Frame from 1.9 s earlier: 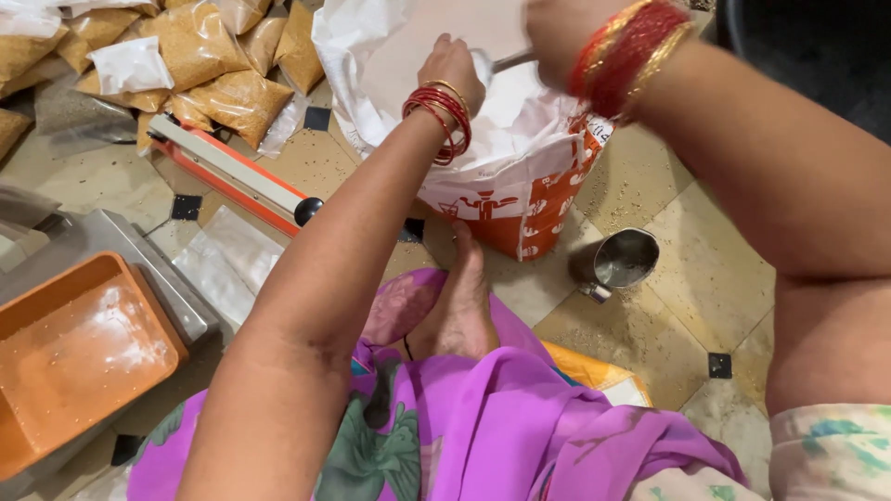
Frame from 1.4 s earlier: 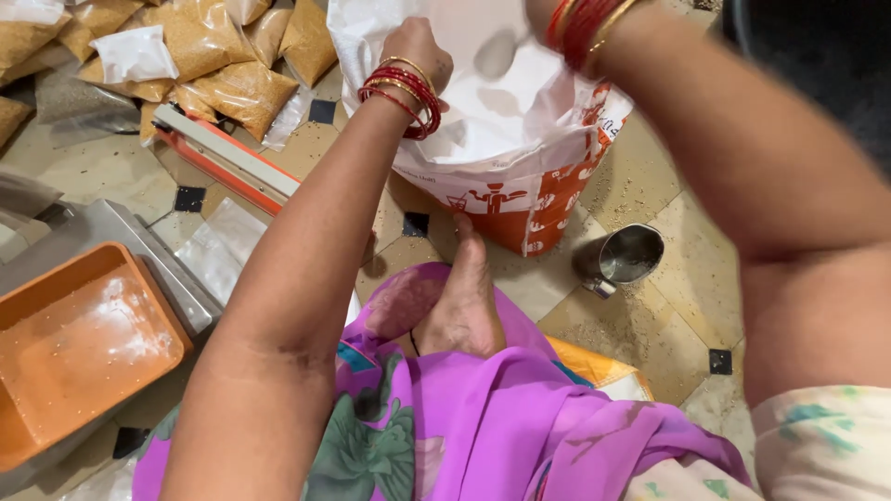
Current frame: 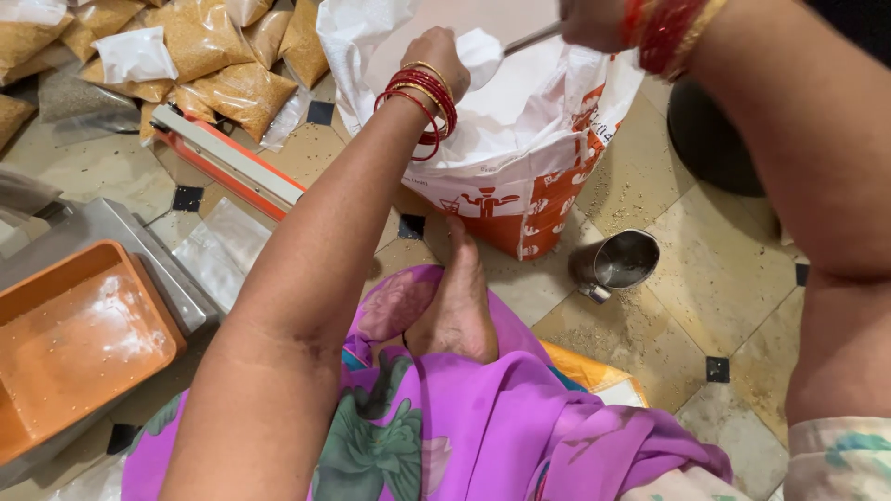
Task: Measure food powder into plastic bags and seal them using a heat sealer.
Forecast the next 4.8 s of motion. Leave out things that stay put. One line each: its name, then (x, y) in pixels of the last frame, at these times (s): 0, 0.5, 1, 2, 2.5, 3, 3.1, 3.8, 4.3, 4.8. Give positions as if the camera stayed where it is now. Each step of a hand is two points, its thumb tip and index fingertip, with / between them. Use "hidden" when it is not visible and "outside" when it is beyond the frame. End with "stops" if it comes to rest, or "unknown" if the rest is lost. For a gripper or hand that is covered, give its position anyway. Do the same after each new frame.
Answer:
metal spoon: (507, 49) (508, 71) (509, 89) hidden hidden hidden (249, 170) (110, 328) (143, 273) (269, 196)
small clear plastic bag of white powder: hidden hidden hidden (129, 297) (135, 327) stops
left hand: (448, 70)/(447, 52) (450, 50)/(450, 8) outside/(408, 22) (131, 314)/(105, 280) (158, 424)/(161, 416) outside outside outside outside outside

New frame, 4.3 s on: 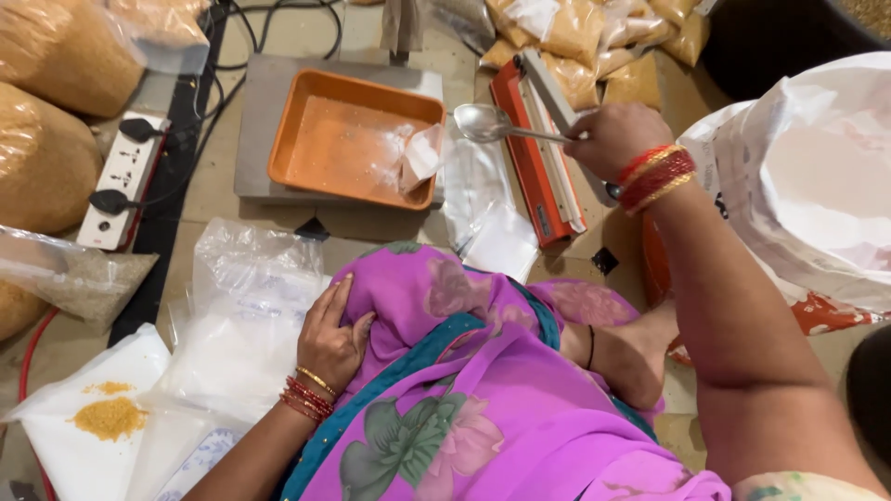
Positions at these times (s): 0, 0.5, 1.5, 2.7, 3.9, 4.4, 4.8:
metal spoon: (512, 129) (622, 157) (815, 205) (557, 140) (611, 142) (883, 152) (568, 138)
left hand: (373, 316)/(353, 328) (352, 311)/(341, 328) (346, 320)/(340, 317) (371, 357)/(351, 369) (394, 347)/(374, 351) (390, 335)/(372, 347) (391, 328)/(373, 342)

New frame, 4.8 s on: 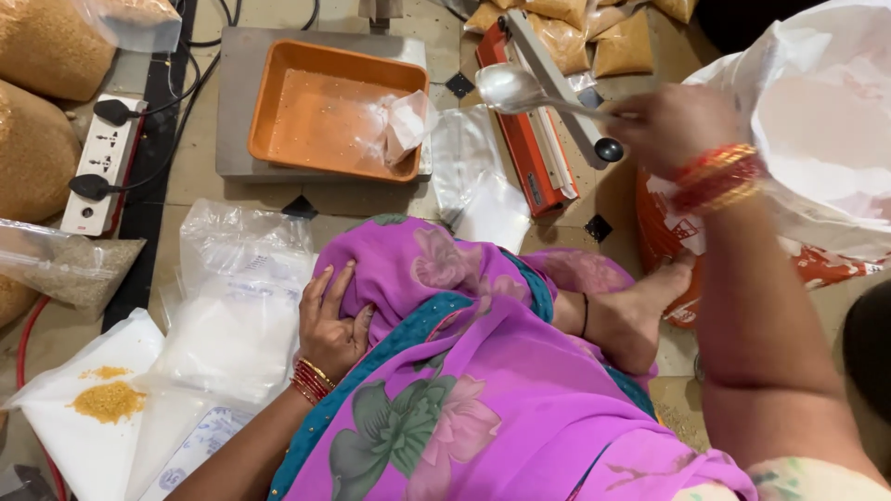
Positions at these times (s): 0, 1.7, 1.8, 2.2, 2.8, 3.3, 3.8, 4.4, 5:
metal spoon: (546, 100) (868, 138) (812, 149) hidden hidden hidden hidden hidden hidden
small clear plastic bag of white powder: (405, 127) (405, 127) (405, 127) (395, 113) (438, 105) (509, 175) (516, 173) (525, 166) (529, 147)
left hand: (373, 308)/(357, 323) (381, 291)/(362, 271) (391, 266)/(373, 223) (410, 160)/(402, 121) (437, 125)/(428, 119) (478, 179)/(474, 176) (501, 152)/(505, 135) (510, 164)/(510, 195) (525, 133)/(497, 150)
right hand: (607, 128)/(618, 115) outside/(883, 186) (855, 172)/(858, 177) (585, 199)/(594, 170) (519, 187)/(513, 144) (533, 187)/(529, 189) (537, 173)/(539, 176) (555, 157)/(559, 162) (558, 147)/(570, 141)

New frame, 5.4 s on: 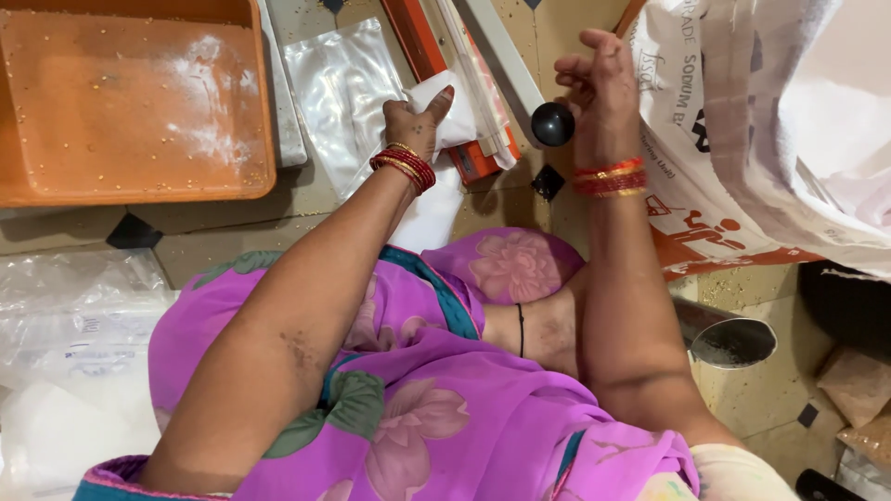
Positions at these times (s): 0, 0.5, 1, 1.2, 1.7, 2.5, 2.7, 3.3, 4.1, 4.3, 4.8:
small clear plastic bag of white powder: (445, 110) (446, 104) (442, 106) (441, 105) (443, 103) (451, 102) (449, 107) (435, 150) stops
orange and grey heat sealer: (462, 70) (445, 70) (443, 71) (442, 69) (445, 69) (469, 76) stops
left hand: (450, 89)/(413, 103) (453, 82)/(408, 95) (449, 84)/(404, 95) (442, 82)/(402, 100) (444, 87)/(440, 90) (449, 79)/(440, 89) (449, 101)/(413, 96) (427, 166)/(425, 158) (432, 160)/(426, 153) (431, 170)/(429, 158) (427, 172)/(424, 153)
right hand: (587, 51)/(584, 43) (505, 83)/(512, 75) (497, 81)/(507, 78) (495, 79)/(506, 78) (498, 74)/(508, 78) (531, 132)/(511, 145) (463, 139)/(448, 151) (430, 173)/(428, 156) (435, 169)/(429, 154) (428, 180)/(423, 164) (424, 178)/(429, 154)

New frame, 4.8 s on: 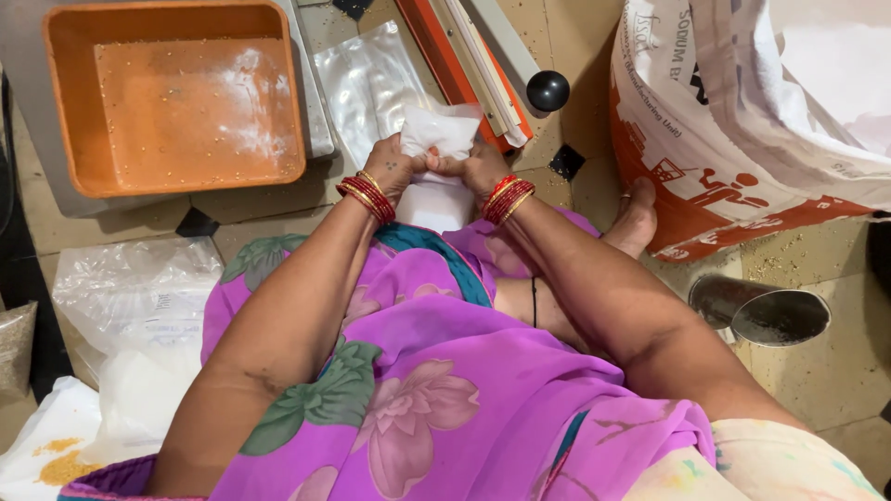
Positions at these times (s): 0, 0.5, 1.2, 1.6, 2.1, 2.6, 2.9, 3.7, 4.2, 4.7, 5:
metal spoon: hidden hidden hidden hidden hidden hidden hidden hidden (744, 61) (801, 23) (754, 9)
small clear plastic bag of white powder: (440, 132) (442, 134) (439, 168) hidden hidden hidden hidden hidden hidden hidden hidden
small clear plastic bag: hidden hidden hidden hidden (412, 178) (415, 174) (407, 167) (429, 127) (420, 66) (390, 50) (388, 43)
left hand: (434, 160)/(430, 143) (431, 158)/(428, 144) (410, 128)/(389, 119) (316, 59)/(301, 58) (323, 62)/(312, 61) (408, 132)/(397, 108) (387, 131)/(380, 134) (422, 137)/(416, 137) (376, 74)/(389, 71) (390, 101)/(375, 58) (391, 90)/(374, 56)
right hand: (429, 163)/(434, 143) (436, 158)/(438, 139) (433, 184)/(433, 180) (445, 15)/(440, 14) (433, 207)/(433, 156) (432, 153)/(433, 149) (433, 126)/(442, 128) (436, 111)/(441, 88) (757, 108)/(772, 108) (855, 67)/(849, 62) (771, 28)/(769, 26)

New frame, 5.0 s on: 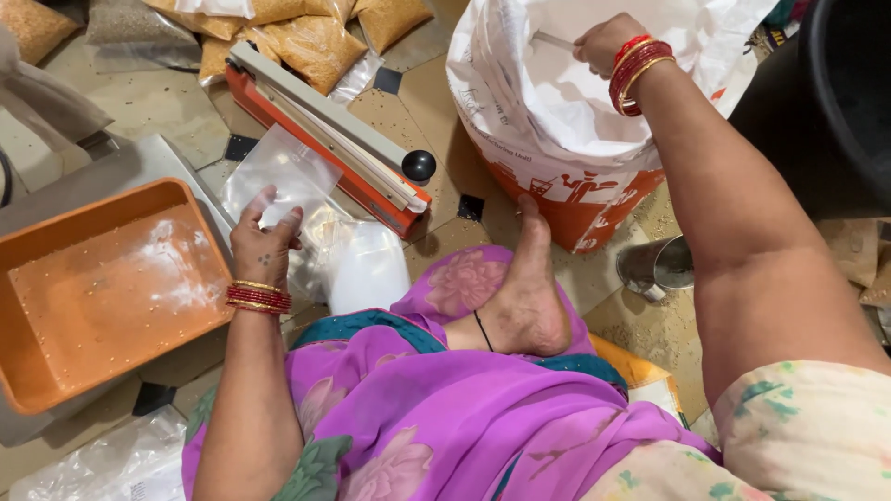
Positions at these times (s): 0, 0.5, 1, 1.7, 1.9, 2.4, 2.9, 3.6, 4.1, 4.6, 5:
metal spoon: (555, 42) (595, 66) (611, 75) (452, 137) (335, 211) (248, 238) (228, 246) (220, 217) (617, 13) (565, 48) (554, 42)
small clear plastic bag: (283, 178) (275, 196) (267, 206) (179, 243) (188, 253) (180, 271) (190, 275) (205, 232) (197, 243) (208, 239) (201, 237)
left hand: (299, 213)/(276, 191) (297, 227)/(272, 196) (279, 239)/(260, 189) (197, 249)/(202, 242) (193, 242)/(187, 239) (198, 250)/(208, 251) (228, 257)/(198, 228) (210, 234)/(192, 215) (206, 253)/(195, 218) (217, 257)/(199, 211) (206, 240)/(186, 223)
right hand: (573, 50)/(574, 48) (627, 82)/(639, 72) (674, 96)/(677, 79) (549, 146)/(540, 123) (407, 207)/(398, 184) (304, 231)/(298, 213) (261, 233)/(257, 224) (279, 182)/(273, 186) (677, 33)/(692, 9) (592, 55)/(600, 49) (582, 63)/(586, 58)

